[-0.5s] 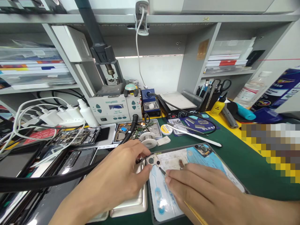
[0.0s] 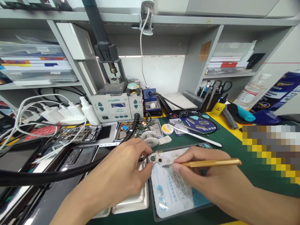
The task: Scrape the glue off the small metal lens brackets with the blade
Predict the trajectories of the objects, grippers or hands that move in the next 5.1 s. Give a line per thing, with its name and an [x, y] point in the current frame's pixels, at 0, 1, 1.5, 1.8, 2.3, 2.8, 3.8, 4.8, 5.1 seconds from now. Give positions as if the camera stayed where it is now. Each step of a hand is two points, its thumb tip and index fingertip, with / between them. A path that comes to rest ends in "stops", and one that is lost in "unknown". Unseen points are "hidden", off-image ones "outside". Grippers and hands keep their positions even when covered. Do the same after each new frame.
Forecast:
gold-handled craft knife: [206, 164] [193, 152] [191, 151] [191, 151] [191, 151] [200, 163] [201, 164] [201, 148] [203, 147]
left hand: [151, 161]/[151, 160] [151, 160]/[152, 159] [152, 160]/[153, 162] [153, 160]/[153, 162] [153, 160]/[153, 161] [150, 161]/[151, 160] [152, 161]/[152, 160] [153, 161]/[156, 160] [160, 164]/[165, 159]
right hand: [179, 165]/[176, 172] [172, 159]/[174, 166] [170, 161]/[175, 165] [169, 157]/[174, 163] [170, 160]/[175, 164] [174, 168]/[168, 171] [173, 168]/[170, 173] [175, 156]/[179, 160] [177, 157]/[181, 160]

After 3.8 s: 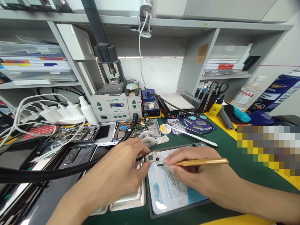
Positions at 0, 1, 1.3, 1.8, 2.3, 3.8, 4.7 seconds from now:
gold-handled craft knife: [196, 162] [196, 147] [197, 146] [237, 129] [235, 133] [251, 168] [225, 160]
small metal module with copper flex cables: hidden [183, 167] [183, 167] [183, 167] [185, 166] [176, 160] [182, 166]
left hand: [149, 160]/[149, 159] [150, 160]/[153, 159] [156, 162]/[161, 158] [165, 159]/[170, 171] [181, 165]/[179, 171] [172, 160]/[175, 163] [174, 165]/[176, 168]
right hand: [169, 166]/[166, 171] [171, 155]/[175, 158] [173, 156]/[177, 159] [207, 140]/[207, 145] [212, 145]/[218, 147] [207, 171]/[208, 177] [193, 170]/[194, 169]

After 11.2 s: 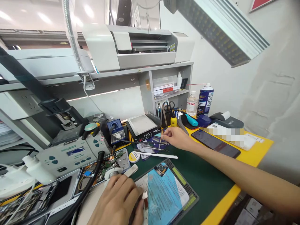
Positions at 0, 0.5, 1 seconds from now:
left hand: [138, 197]/[141, 201] [140, 198]/[143, 202] [144, 204]/[143, 201]
right hand: [160, 140]/[161, 139] [159, 140]/[162, 142] [159, 145]/[170, 146]

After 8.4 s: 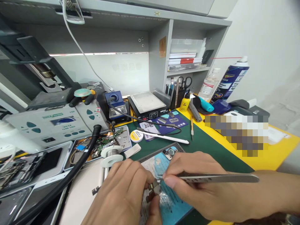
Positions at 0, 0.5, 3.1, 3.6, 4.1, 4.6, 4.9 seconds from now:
steel tweezers: [210, 179] [212, 178] [201, 163] [199, 171] [203, 173] [205, 175] [206, 176]
right hand: [168, 178]/[171, 189] [171, 181]/[174, 192] [170, 178]/[168, 179] [173, 187]/[172, 188] [175, 189]/[176, 191] [177, 191]/[178, 194] [177, 189]/[176, 191]

